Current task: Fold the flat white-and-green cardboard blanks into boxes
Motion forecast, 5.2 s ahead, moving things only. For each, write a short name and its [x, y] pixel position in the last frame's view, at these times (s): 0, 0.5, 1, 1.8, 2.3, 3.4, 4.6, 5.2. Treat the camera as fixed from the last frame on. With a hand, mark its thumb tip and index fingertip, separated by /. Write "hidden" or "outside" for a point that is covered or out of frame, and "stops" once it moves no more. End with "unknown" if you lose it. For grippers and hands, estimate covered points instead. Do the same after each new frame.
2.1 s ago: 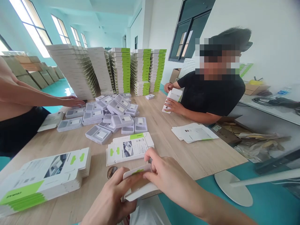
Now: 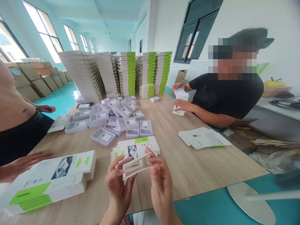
left hand: [131, 170]/[122, 173] [132, 172]/[128, 169] [128, 171]/[129, 167] [126, 174]/[131, 163] [128, 163]/[130, 158] [129, 163]/[129, 165] [125, 160]/[127, 160] [134, 165]/[132, 155]
right hand: [150, 166]/[145, 162] [145, 168]/[136, 161] [145, 167]/[145, 159] [143, 166]/[142, 174] [143, 158]/[140, 158] [144, 162]/[151, 169] [146, 159]/[141, 158] [145, 154]/[139, 159]

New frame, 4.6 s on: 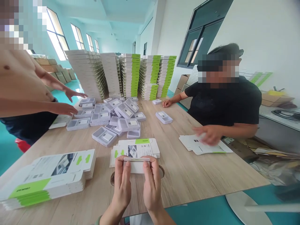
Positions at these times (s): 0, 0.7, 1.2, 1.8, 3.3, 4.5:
white-and-green cardboard box: [136, 166] [137, 165] [135, 167] [134, 187] [141, 184] [165, 143]
white-and-green cardboard box: [135, 149] [135, 149] [135, 149] [135, 149] [135, 149] [138, 165]
left hand: [125, 161]/[127, 160] [134, 166]/[132, 156] [135, 160]/[129, 153] [130, 158]/[129, 152] [143, 186]/[142, 180] [119, 171]/[129, 164]
right hand: [147, 161]/[141, 160] [146, 156]/[140, 160] [148, 153]/[137, 150] [142, 161]/[141, 149] [149, 155]/[147, 150] [177, 154]/[181, 151]

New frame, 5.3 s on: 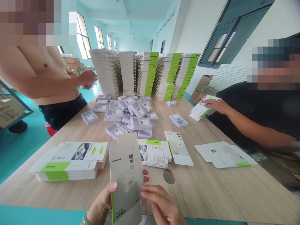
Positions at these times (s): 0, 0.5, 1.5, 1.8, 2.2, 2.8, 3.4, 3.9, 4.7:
white-and-green cardboard box: [127, 180] [143, 187] [146, 176] [152, 178] [149, 179] [154, 190] [150, 186] [154, 189] [158, 191]
left hand: [117, 182]/[141, 171] [140, 187]/[145, 176] [137, 184]/[116, 159] [135, 182]/[133, 171] [138, 186]/[127, 177] [131, 184]/[136, 183] [132, 182]/[141, 183] [140, 188]/[148, 184] [139, 186]/[130, 168]

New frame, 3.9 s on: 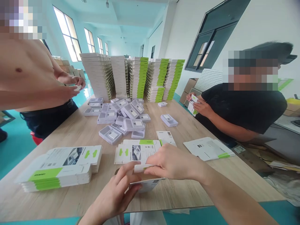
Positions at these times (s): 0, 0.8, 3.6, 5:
white-and-green cardboard box: [144, 178] [146, 180] hidden [142, 166]
left hand: [134, 184]/[141, 179] [133, 182]/[123, 166] unknown

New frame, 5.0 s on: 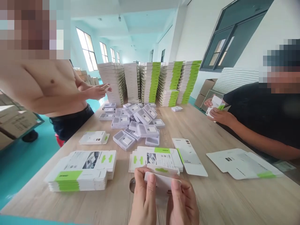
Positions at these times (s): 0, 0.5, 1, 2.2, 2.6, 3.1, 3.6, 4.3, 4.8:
white-and-green cardboard box: [162, 180] [166, 195] [166, 194] [159, 186] [158, 183] [160, 181] [161, 182] [157, 171] [155, 181]
left hand: [149, 173]/[152, 177] [149, 182]/[151, 192] [152, 182]/[149, 192] [145, 176]/[146, 174] [144, 174]/[146, 172] [147, 175]/[147, 171] [147, 172]/[152, 174] [150, 163]/[149, 159] [150, 172]/[150, 168]
right hand: [174, 182]/[170, 185] [177, 192]/[172, 196] unknown

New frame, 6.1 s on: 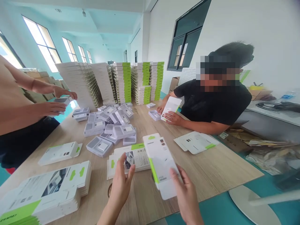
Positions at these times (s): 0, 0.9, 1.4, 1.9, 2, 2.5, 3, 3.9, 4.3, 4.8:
white-and-green cardboard box: [162, 165] [162, 143] stops
white-and-green cardboard box: [132, 159] [132, 188] [125, 189] [133, 203] [134, 203] [138, 201] [135, 189] [135, 183] [137, 179] [135, 184]
left hand: [129, 164]/[124, 154] [112, 180]/[117, 170] [117, 206]/[135, 181] outside/[143, 182] outside/[145, 181] outside/[149, 198] [128, 171]/[132, 171] [122, 171]/[124, 165] [128, 186]/[118, 166] [126, 193]/[123, 180]
right hand: [170, 166]/[167, 163] [140, 177]/[135, 172] [124, 196]/[124, 169] [133, 187]/[137, 171] [135, 186]/[140, 178] [133, 208]/[151, 193] [141, 176]/[137, 167] [140, 181]/[136, 171] [146, 189]/[151, 167] [144, 190]/[142, 176]

